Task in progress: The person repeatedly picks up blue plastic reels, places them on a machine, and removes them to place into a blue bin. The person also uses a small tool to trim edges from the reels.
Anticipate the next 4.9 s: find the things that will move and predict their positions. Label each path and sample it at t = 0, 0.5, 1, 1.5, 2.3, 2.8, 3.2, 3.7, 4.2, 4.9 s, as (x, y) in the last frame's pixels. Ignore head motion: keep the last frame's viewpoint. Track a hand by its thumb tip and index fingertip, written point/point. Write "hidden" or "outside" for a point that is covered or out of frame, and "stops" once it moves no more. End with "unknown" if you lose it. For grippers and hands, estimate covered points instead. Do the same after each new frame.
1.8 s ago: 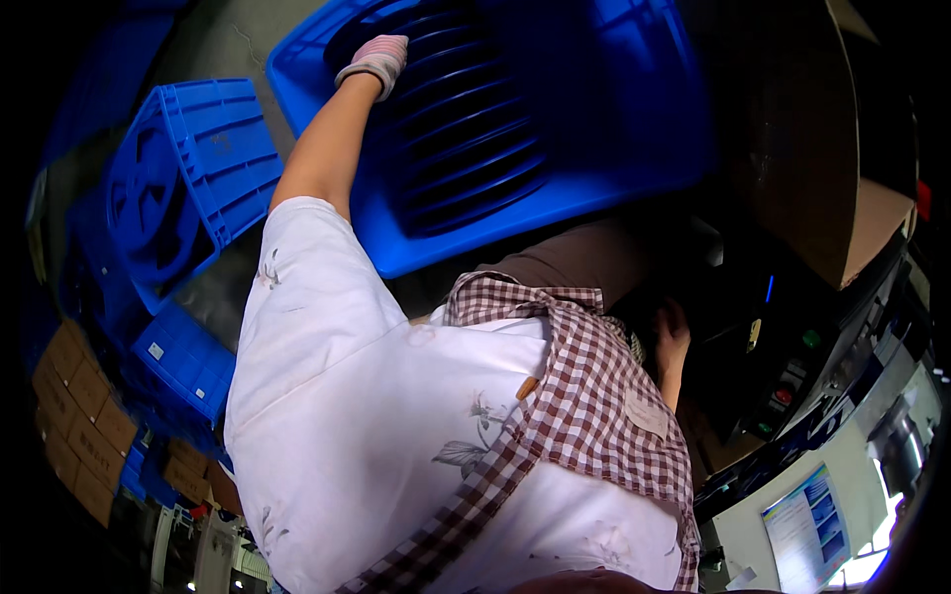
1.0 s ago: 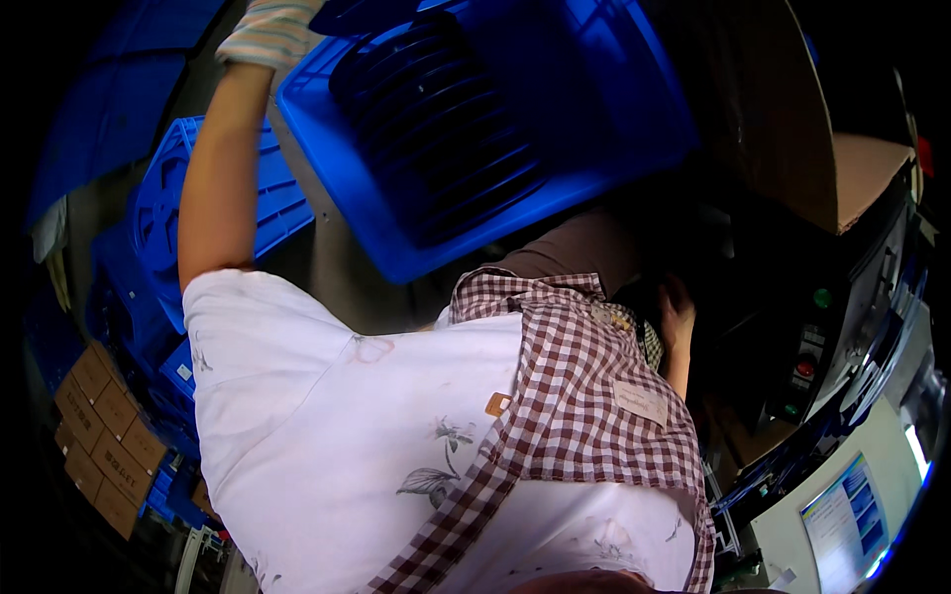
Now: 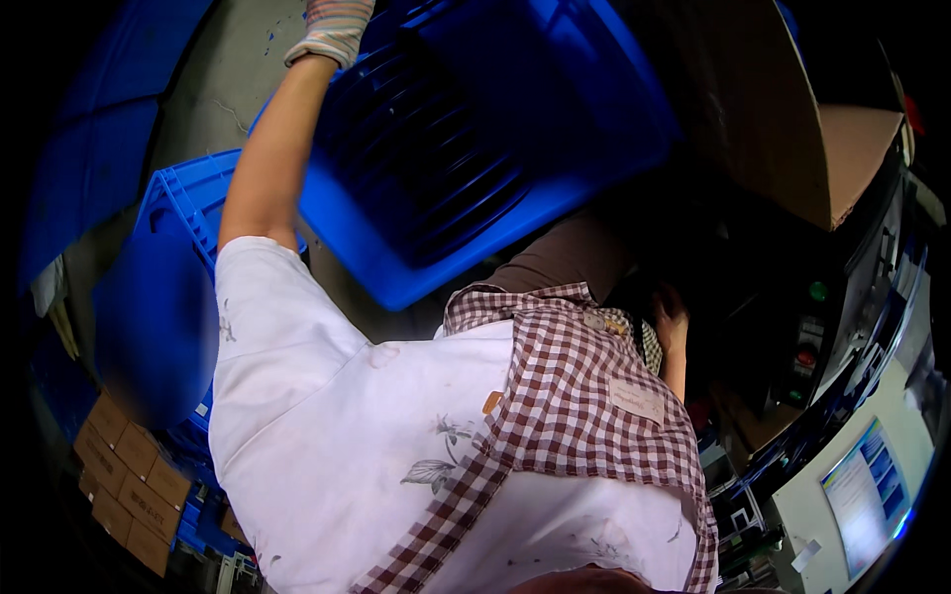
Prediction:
blue plastic reel: hidden hidden (896, 226) (892, 191) (631, 158) (430, 32) (413, 24) (415, 56) (450, 57) (450, 57)
left hand: outside (362, 19)/(361, 1) (399, 71)/(398, 49) (599, 111)/(629, 104) (576, 168)/(604, 141) outside outside (379, 19)/(382, 11) (381, 35)/(382, 21) (601, 144)/(619, 135)
right hand: (654, 296)/(659, 282) (650, 294)/(654, 280) (797, 305)/(809, 287) (899, 248)/(905, 234) (697, 185)/(688, 159) (739, 252)/(754, 227) (735, 263)/(751, 243) (705, 271)/(721, 249) (702, 272)/(711, 253) (872, 357)/(880, 361)

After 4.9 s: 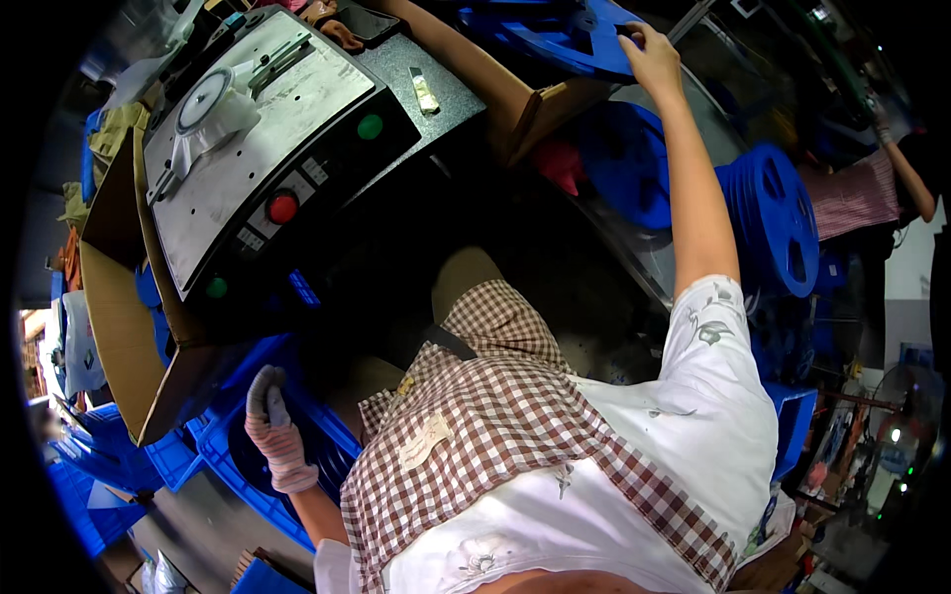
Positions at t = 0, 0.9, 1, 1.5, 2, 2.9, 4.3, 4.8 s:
blue plastic reel half (flat disc): (152, 290) (111, 367) (103, 372) (109, 412) (139, 543) (390, 332) (236, 440) (268, 404)
blue plastic reel half with hub: (562, 30) (740, 124) (752, 171) (742, 191) (595, 247) (341, 301) (269, 370) (316, 331)
left hand: (274, 390)/(268, 372) (142, 378)/(123, 358) (144, 379)/(130, 360) (137, 410)/(133, 401) (161, 546)/(120, 498) (278, 282)/(286, 238) (280, 367)/(262, 322) (305, 372)/(263, 330)
right hand: (617, 36)/(629, 21) (748, 180)/(741, 158) (758, 208)/(746, 182) (738, 234)/(711, 207) (625, 325)/(540, 281) (364, 251)/(351, 200) (289, 358)/(273, 271) (296, 353)/(277, 268)

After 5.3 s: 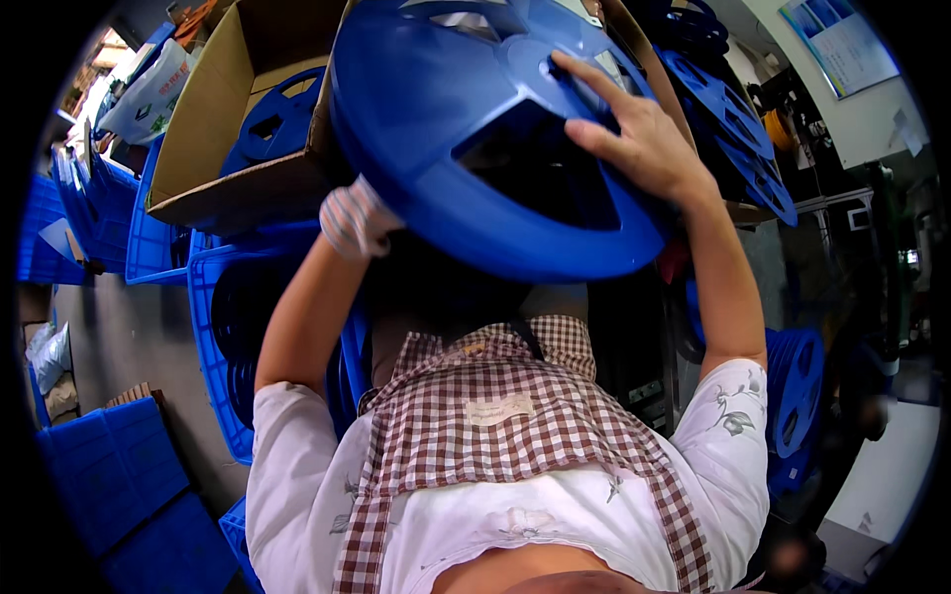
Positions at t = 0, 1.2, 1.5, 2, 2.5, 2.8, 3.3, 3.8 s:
blue plastic reel half (flat disc): (498, 148) (523, 29) (523, 29) (523, 29) (660, 101) (701, 119) (727, 177) (674, 245)
blue plastic reel half with hub: (523, 92) (537, 3) (537, 3) (537, 3) (671, 81) (709, 101) (739, 159) (692, 224)
left hand: (418, 144)/(440, 137) (415, 142)/(364, 93) (403, 133)/(367, 96) (398, 299)/(399, 278) (350, 324)/(352, 309) (302, 336)/(299, 324) (268, 294)/(259, 277) (264, 295)/(238, 276)
right hand: (570, 133)/(565, 61) (663, 141)/(698, 118) (628, 145)/(652, 124) (685, 150)/(701, 125) (707, 125)/(709, 101) (740, 162)/(741, 145) (776, 211)/(776, 199) (795, 344)/(788, 330)

